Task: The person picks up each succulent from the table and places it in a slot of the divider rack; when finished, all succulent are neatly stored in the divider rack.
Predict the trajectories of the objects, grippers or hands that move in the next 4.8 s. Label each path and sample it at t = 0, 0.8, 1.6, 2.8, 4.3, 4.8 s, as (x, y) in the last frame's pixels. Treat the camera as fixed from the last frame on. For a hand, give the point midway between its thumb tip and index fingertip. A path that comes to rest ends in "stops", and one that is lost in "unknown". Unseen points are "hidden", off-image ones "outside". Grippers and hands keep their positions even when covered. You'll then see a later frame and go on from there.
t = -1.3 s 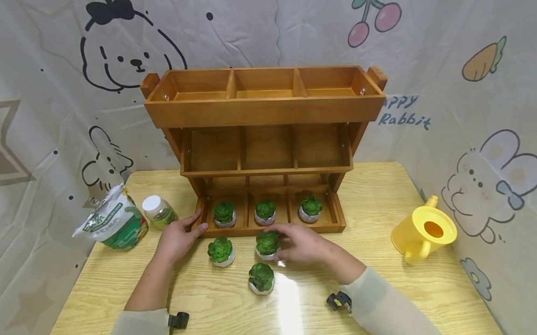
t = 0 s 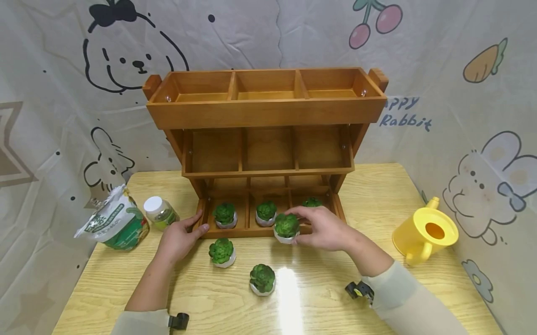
green succulent in white pot: (286, 229) (291, 218) (297, 203) (316, 167) (315, 150) (317, 152)
right hand: (286, 228) (291, 218) (298, 202) (316, 170) (317, 151) (319, 152)

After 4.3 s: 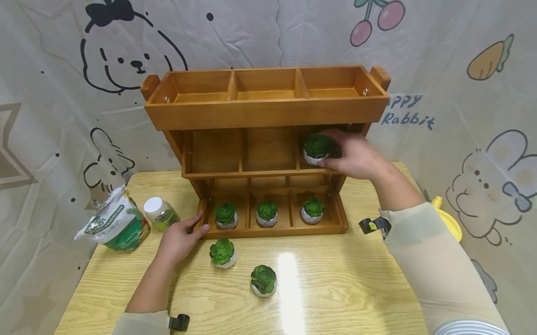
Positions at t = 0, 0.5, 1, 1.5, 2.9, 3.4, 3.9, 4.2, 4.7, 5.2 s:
right hand: (318, 151) (320, 152) (324, 151) (325, 157) (310, 197) (297, 214) (281, 231) (271, 247) (262, 265) (258, 274)

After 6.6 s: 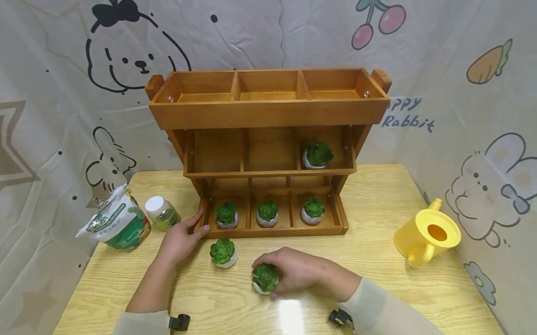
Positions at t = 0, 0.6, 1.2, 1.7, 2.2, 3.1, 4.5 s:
green succulent in white pot: (265, 278) (267, 264) (272, 245) (275, 231) (276, 213) (274, 183) (271, 156)
right hand: (261, 279) (263, 263) (267, 245) (270, 232) (272, 215) (269, 185) (266, 158)

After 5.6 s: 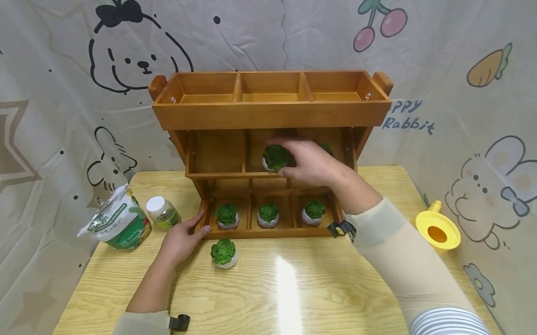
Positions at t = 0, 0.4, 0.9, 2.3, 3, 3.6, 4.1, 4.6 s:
right hand: (272, 157) (274, 157) (268, 168) (250, 203) (240, 225) (236, 236) (232, 246) (227, 248)

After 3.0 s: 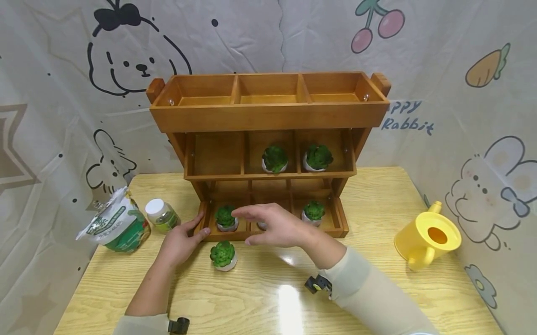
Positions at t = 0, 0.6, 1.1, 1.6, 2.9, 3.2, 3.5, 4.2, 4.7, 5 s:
green succulent in white pot: (223, 256) (223, 256) (223, 256) (223, 256) (222, 256) (224, 255) (225, 256) (222, 243) (219, 229) (218, 219)
right hand: (239, 227) (235, 238) (231, 248) (226, 250) (221, 252) (222, 253) (223, 254) (220, 241) (218, 227) (216, 218)

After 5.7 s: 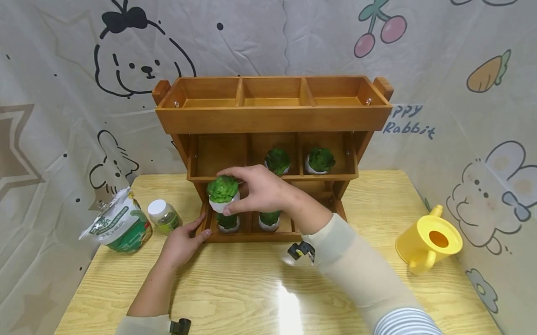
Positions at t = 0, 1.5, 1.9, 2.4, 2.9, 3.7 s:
green succulent in white pot: (223, 194) (217, 160) stops
right hand: (222, 193) (215, 159) (214, 162) (214, 164) (214, 162) (221, 168)

